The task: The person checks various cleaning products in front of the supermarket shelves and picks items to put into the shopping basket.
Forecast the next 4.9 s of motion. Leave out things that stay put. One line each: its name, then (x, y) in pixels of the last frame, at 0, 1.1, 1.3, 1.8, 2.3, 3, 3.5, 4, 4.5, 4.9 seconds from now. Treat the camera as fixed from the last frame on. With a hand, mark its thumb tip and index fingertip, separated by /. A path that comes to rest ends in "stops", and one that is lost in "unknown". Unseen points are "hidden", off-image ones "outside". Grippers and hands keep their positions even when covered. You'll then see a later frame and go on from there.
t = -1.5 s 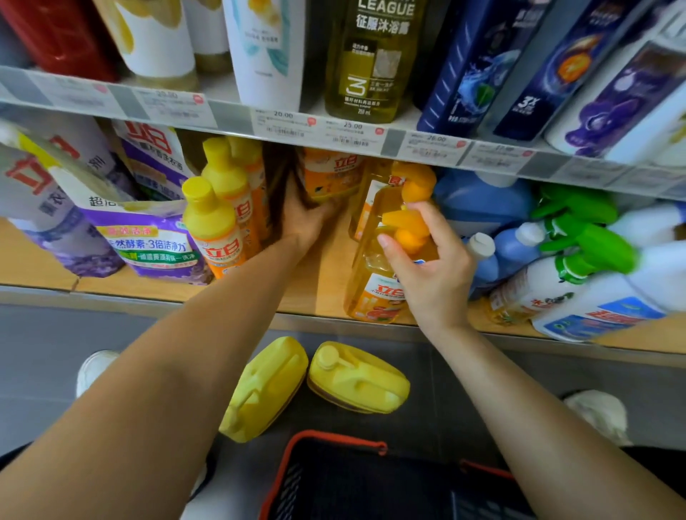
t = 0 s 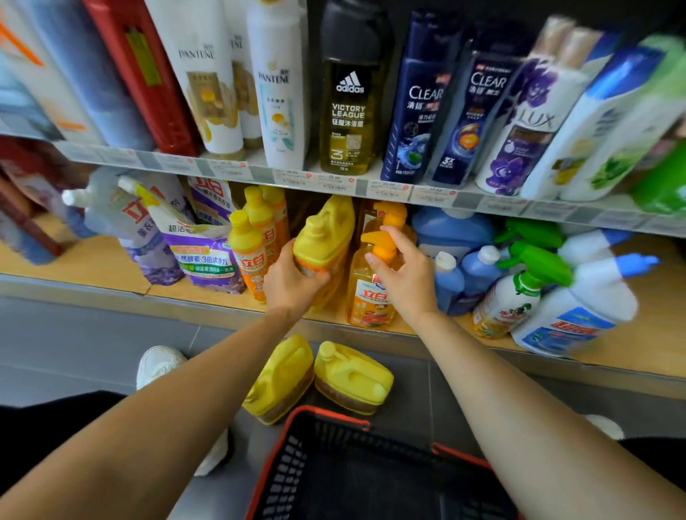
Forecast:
yellow dish soap jug: (324, 244) (415, 483) (488, 496) outside outside outside outside (452, 471) (457, 421) (475, 312)
left hand: (331, 269)/(299, 239) (330, 430)/(349, 344) (364, 396)/(371, 338) (401, 413)/(399, 376) (416, 422)/(415, 402) (375, 362)/(397, 343) (371, 380)/(379, 309) (372, 316)/(360, 263) (359, 330)/(362, 285) (349, 327)/(356, 288)
right hand: (368, 253)/(383, 224) (386, 380)/(414, 369) (419, 375)/(455, 365) (431, 405)/(461, 382) (419, 426)/(458, 403) (426, 381)/(451, 370) (445, 362)/(451, 345) (412, 345)/(434, 344) (465, 301)/(472, 303) (552, 239)/(538, 244)

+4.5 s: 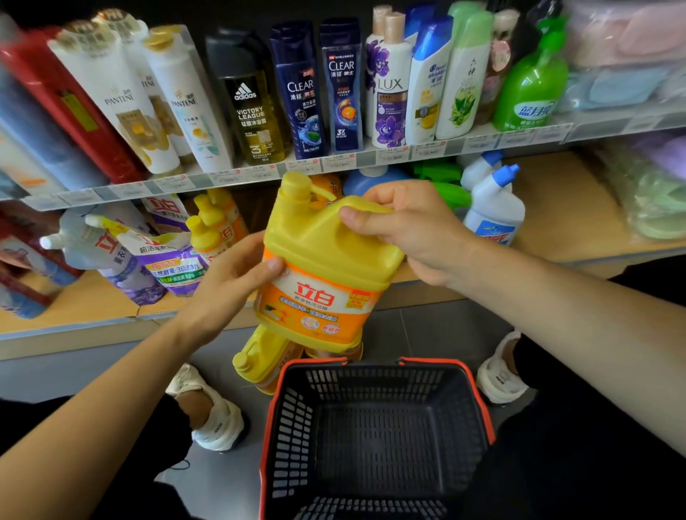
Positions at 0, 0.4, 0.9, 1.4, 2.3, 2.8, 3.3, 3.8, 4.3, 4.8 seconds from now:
yellow dish soap jug: (325, 273) (329, 209) (306, 215) (317, 274) (327, 271) (318, 263) (322, 260) (328, 261) (328, 253) (276, 232)
left hand: (278, 256)/(287, 235) (280, 263)/(287, 241) (267, 227)/(237, 178) (326, 301)/(319, 225) (321, 272)/(319, 236) (292, 238)/(285, 238) (272, 244)/(282, 236) (284, 250)/(272, 218) (311, 289)/(319, 281) (270, 277)/(272, 286)
right hand: (340, 217)/(346, 218) (381, 162)/(378, 168) (383, 200)/(384, 182) (338, 318)/(330, 251) (338, 307)/(337, 240) (345, 299)/(347, 229) (348, 294)/(351, 228) (354, 276)/(355, 233) (357, 250)/(359, 223) (332, 227)/(338, 198)

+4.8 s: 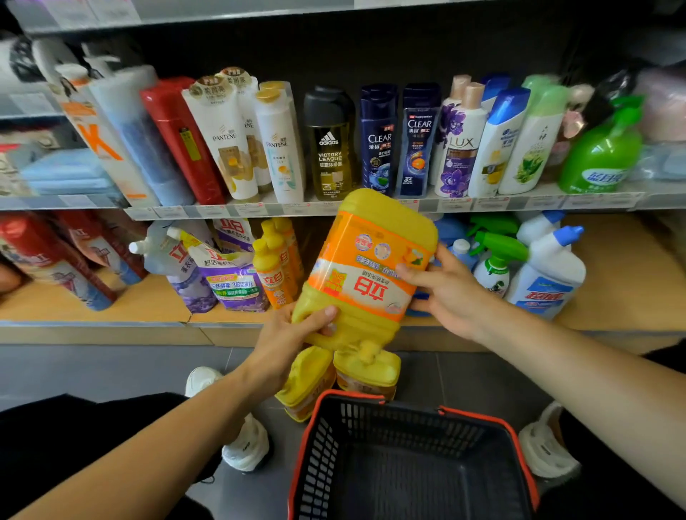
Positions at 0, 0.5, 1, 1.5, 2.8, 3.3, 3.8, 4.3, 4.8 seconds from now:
yellow dish soap jug: (367, 273) (308, 298) (315, 283) (325, 274) (320, 227) stops
yellow dish soap jug: (307, 383) (307, 383) (307, 383) (307, 383) (303, 373) (296, 338) (305, 283) (321, 270) (324, 252)
yellow dish soap jug: (367, 372) (367, 372) (367, 372) (367, 372) (364, 363) (364, 364) (398, 371) (401, 354) (386, 352)
left hand: (336, 309)/(331, 315) (311, 300)/(292, 289) (327, 272)/(308, 262) (318, 284)/(318, 233) (313, 356)/(310, 347) (308, 329)/(301, 321) (315, 267)/(309, 253) (326, 286)/(332, 243) (317, 268)/(319, 236)
right hand: (397, 268)/(402, 241) (371, 279)/(372, 251) (383, 289)/(368, 254) (382, 297)/(371, 251) (376, 358)/(372, 331) (368, 365)/(374, 362) (389, 361)/(404, 362) (397, 349)/(412, 350) (377, 350)/(381, 331)

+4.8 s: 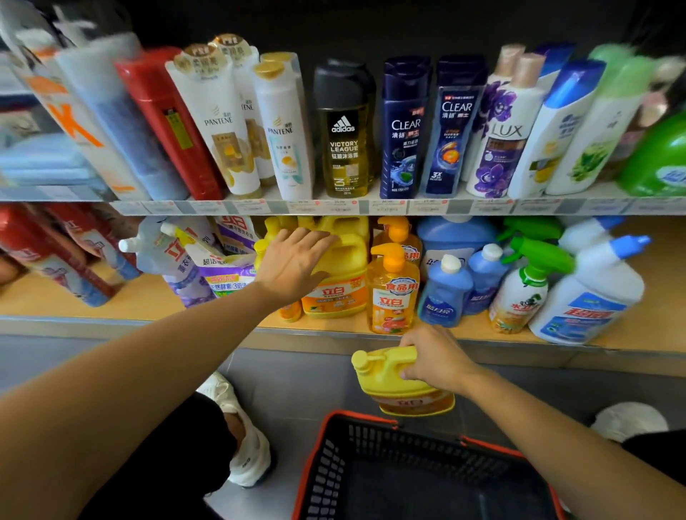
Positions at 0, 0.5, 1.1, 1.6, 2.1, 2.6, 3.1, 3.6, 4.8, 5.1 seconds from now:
yellow dish soap jug: (334, 277) (325, 240) stops
yellow dish soap jug: (405, 383) (313, 328) (276, 287) (280, 284) (295, 354) stops
slim yellow-orange dish soap bottle: (279, 281) (216, 292) (157, 294) (132, 297) hidden hidden hidden hidden hidden hidden
left hand: (326, 274)/(329, 237) (265, 278)/(269, 247) (246, 284)/(252, 261) (256, 272)/(259, 253) (267, 246)/(271, 223) (328, 245)/(343, 237) (322, 236)/(348, 224) (349, 292)/(339, 255) (360, 281)/(369, 253) (394, 358)/(391, 311)
right hand: (392, 371)/(397, 348) (323, 316)/(351, 305) (299, 268)/(326, 264) (321, 275)/(320, 241) (298, 352)/(302, 301) (345, 350)/(355, 298) (362, 364)/(347, 317) (390, 321)/(403, 266) (372, 321)/(369, 289) (399, 299)/(397, 272)

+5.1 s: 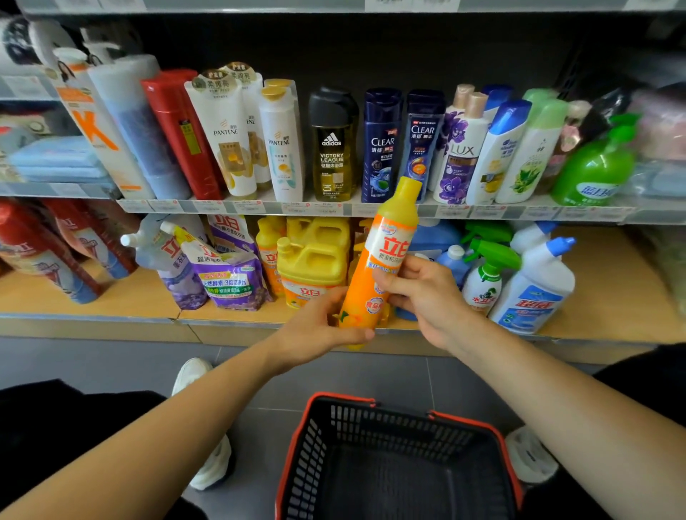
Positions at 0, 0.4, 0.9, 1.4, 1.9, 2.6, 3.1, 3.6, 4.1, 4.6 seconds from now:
yellow dish soap jug: (312, 273) (312, 273) (312, 273) (312, 273) (312, 273) (312, 273) (312, 273) (312, 273) (280, 263) (286, 265)
slim yellow-orange dish soap bottle: (381, 261) (355, 283) (364, 289) (366, 290) (370, 299) (373, 284) (350, 280) (282, 305) (270, 355) (291, 356)
left hand: (372, 328)/(370, 293) (348, 286)/(332, 252) (342, 261)/(345, 238) (334, 263)/(347, 242) (340, 270)/(335, 257) (356, 336)/(350, 307) (341, 335)/(338, 322) (266, 329)/(249, 300) (275, 347)/(267, 331) (300, 359)/(290, 337)
right hand: (376, 278)/(374, 259) (381, 285)/(391, 278) (355, 321)/(364, 269) (357, 323)/(366, 268) (353, 315)/(359, 276) (366, 285)/(379, 255) (352, 269)/(357, 255) (320, 277)/(329, 280) (308, 281)/(304, 237) (324, 282)/(309, 239)

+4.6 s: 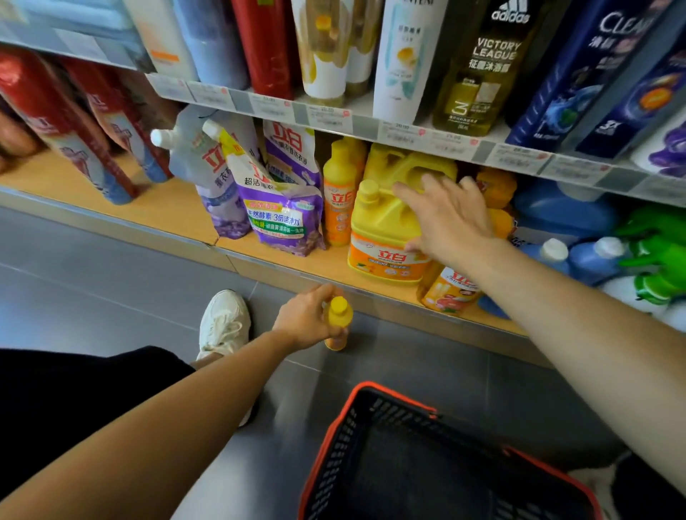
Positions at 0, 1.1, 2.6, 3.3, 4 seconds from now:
yellow dish soap jug: (390, 234) (391, 233) (610, 282) stops
slim yellow-orange dish soap bottle: (340, 194) (336, 200) outside outside outside
left hand: (350, 332)/(341, 301) (348, 206)/(326, 177) (570, 106)/(585, 75) (566, 173)/(556, 138) (552, 199)/(587, 146)
right hand: (404, 249)/(398, 184) (392, 233)/(398, 182) (544, 246)/(511, 191) (510, 276)/(537, 197) (511, 283)/(530, 211)

